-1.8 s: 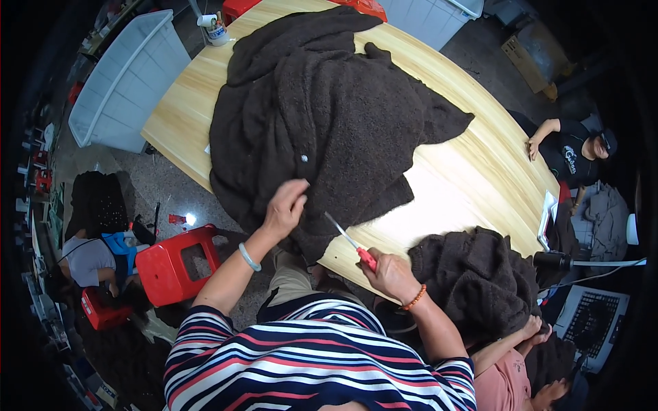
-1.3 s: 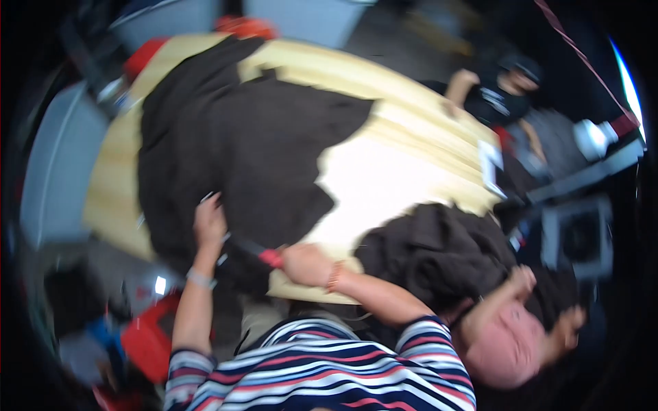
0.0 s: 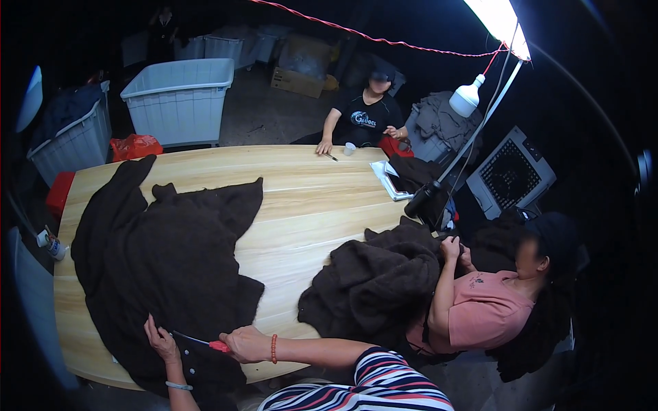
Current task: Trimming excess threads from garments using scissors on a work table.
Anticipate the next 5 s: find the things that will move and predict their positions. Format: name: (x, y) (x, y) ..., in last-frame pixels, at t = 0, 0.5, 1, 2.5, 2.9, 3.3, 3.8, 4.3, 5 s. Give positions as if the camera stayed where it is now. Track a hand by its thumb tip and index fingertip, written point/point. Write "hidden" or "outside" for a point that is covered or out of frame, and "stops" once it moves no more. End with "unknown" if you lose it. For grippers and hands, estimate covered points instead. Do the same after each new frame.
red-handled air blow gun: (214, 345) (243, 343) (255, 333) (271, 280) (171, 175) (203, 248) (220, 298) (200, 322) (210, 309)
dark brown fuzzy cardigan: (175, 275) (175, 275) (172, 301) (168, 289) (162, 285) (160, 293) (162, 279) (162, 279) (169, 282)
left hand: (157, 328)/(148, 314) (203, 355)/(180, 338) (110, 348)/(105, 345) (150, 352)/(163, 347) (147, 353)/(148, 344) (172, 366)/(164, 359) (174, 294)/(155, 272) (176, 335)/(158, 314) (152, 301)/(140, 297)
right hand: (227, 352)/(228, 342) (251, 352)/(249, 342) (260, 343)/(261, 335) (266, 291)/(271, 288) (186, 210)/(196, 205) (208, 262)/(212, 253) (227, 303)/(231, 294) (214, 327)/(220, 318) (219, 317)/(219, 307)

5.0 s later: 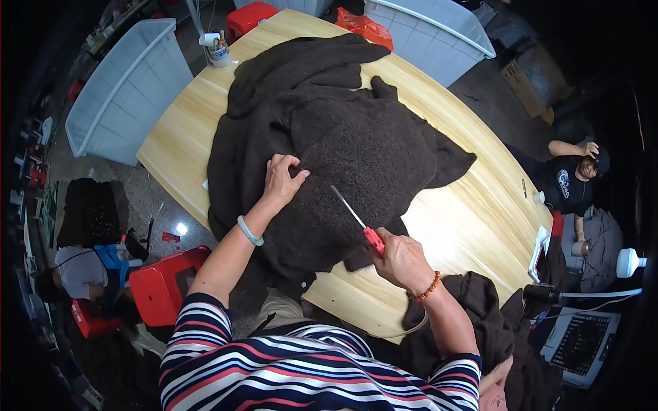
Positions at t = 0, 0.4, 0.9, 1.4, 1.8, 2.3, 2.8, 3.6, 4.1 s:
red-handled air blow gun: (369, 234) (352, 224) (345, 241) (322, 287) (358, 247) (347, 249) (346, 270) (343, 292) (317, 209)
dark brown fuzzy cardigan: (339, 170) (337, 163) (328, 164) (324, 170) (322, 174) (332, 176) (321, 173) (327, 164) (454, 242)
left hand: (304, 170)/(295, 158) (301, 179)/(294, 172) (282, 189)/(282, 187) (279, 222)/(278, 218) (308, 181)/(304, 169) (310, 188)/(309, 186) (287, 230)/(281, 228) (240, 192)/(237, 188) (387, 360)/(404, 364)
right hand: (370, 248)/(377, 239) (355, 241)/(364, 235) (347, 257)/(355, 248) (332, 294)/(339, 285) (354, 262)/(365, 255) (353, 261)/(361, 255) (349, 282)/(356, 274) (344, 301)/(349, 293) (347, 264)/(354, 245)

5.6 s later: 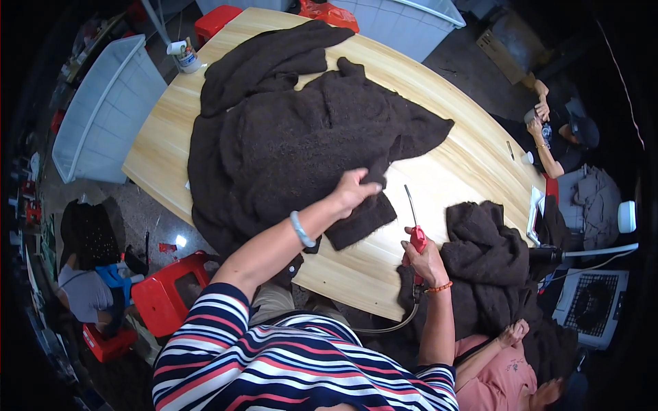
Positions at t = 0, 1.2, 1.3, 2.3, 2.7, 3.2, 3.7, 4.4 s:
red-handled air blow gun: (417, 234) (400, 90) (391, 84) (346, 217) (326, 183) (347, 220) (349, 253) (342, 242)
dark brown fuzzy cardigan: (303, 154) (301, 137) (296, 131) (297, 144) (297, 144) (297, 144) (297, 144) (297, 150)
left hand: (376, 188)/(376, 179) (249, 161)/(248, 155) (240, 163)/(238, 156) (336, 200)/(334, 165) (331, 199)/(334, 167) (330, 202)/(331, 168) (306, 239)/(313, 219) (292, 194)/(293, 194)
right hand: (405, 243)/(407, 230) (388, 106)/(392, 97) (383, 94)/(387, 84) (349, 228)/(354, 218) (332, 191)/(340, 187) (350, 232)/(358, 226) (348, 264)/(357, 256) (344, 255)/(351, 249)

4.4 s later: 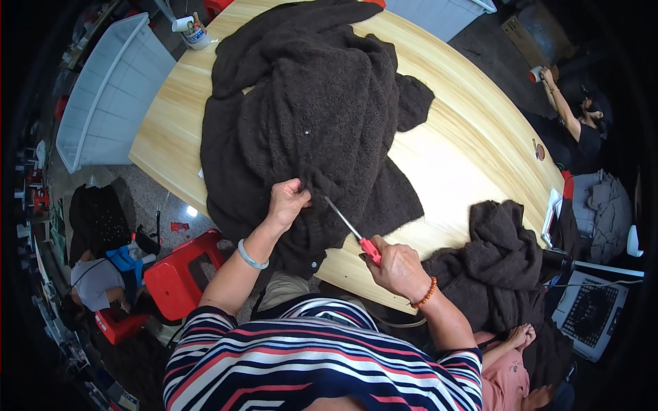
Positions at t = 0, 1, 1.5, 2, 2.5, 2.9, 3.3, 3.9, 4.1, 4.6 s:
red-handled air blow gun: (366, 245) (369, 227) (368, 208) (353, 194) (351, 195) (390, 204) (372, 217) (368, 220) (372, 220) (365, 217)
dark brown fuzzy cardigan: (319, 139) (321, 133) (325, 125) (323, 123) (326, 121) (320, 124) (325, 127) stops
left hand: (313, 188)/(315, 187) (318, 162)/(317, 163) (305, 132)/(307, 131) (304, 137)/(306, 139) (299, 139)/(297, 131) (324, 151)/(325, 148) (324, 152)/(328, 152) (321, 157)/(326, 157) stops
right hand: (368, 258)/(375, 252) (371, 240)/(378, 232) (366, 223)/(373, 212) (356, 207)/(366, 200) (350, 211)/(361, 202) (385, 217)/(391, 209) (373, 232)/(379, 222) (369, 235)/(378, 227) (374, 234)/(382, 228) (370, 231)/(378, 225)

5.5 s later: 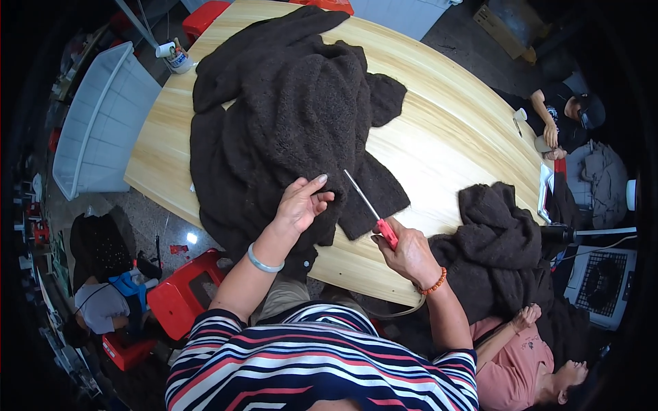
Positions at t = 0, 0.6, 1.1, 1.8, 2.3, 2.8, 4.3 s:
red-handled air blow gun: (383, 226) (378, 236) (384, 238) (356, 215) (369, 228) (309, 211) hidden
dark brown fuzzy cardigan: (298, 139) (306, 140) (305, 145) (304, 140) (308, 137) (312, 127) (365, 127)
left hand: (321, 177)/(316, 182) (322, 183)/(327, 182) (323, 187)/(326, 184) (301, 166)/(304, 167) (277, 147)/(281, 151) (273, 146)/(273, 142) (294, 124)/(294, 127)
right hand: (378, 239)/(383, 230) (377, 251)/(385, 244) (381, 253)/(387, 244) (363, 231)/(371, 226) (370, 242)/(375, 232) (323, 235)/(324, 228) (303, 253)/(309, 251)

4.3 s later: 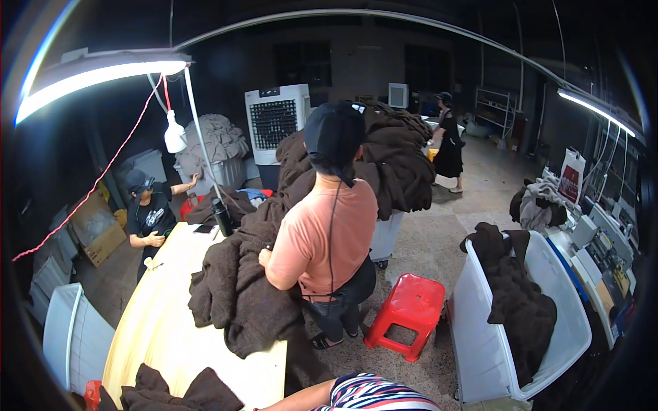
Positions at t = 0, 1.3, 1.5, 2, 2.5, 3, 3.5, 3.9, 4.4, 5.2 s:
red-handled air blow gun: hidden outside outside (308, 409) (296, 410) (284, 400) outside (291, 395) outside (260, 406)
dark brown fuzzy cardigan: (175, 396) (173, 403) outside outside outside (178, 409) outside outside outside outside
right hand: outside outside outside outside/(323, 406) outside/(311, 406) (291, 408)/(294, 402) outside (297, 396)/(292, 394) outside/(275, 410) (267, 409)/(265, 405)

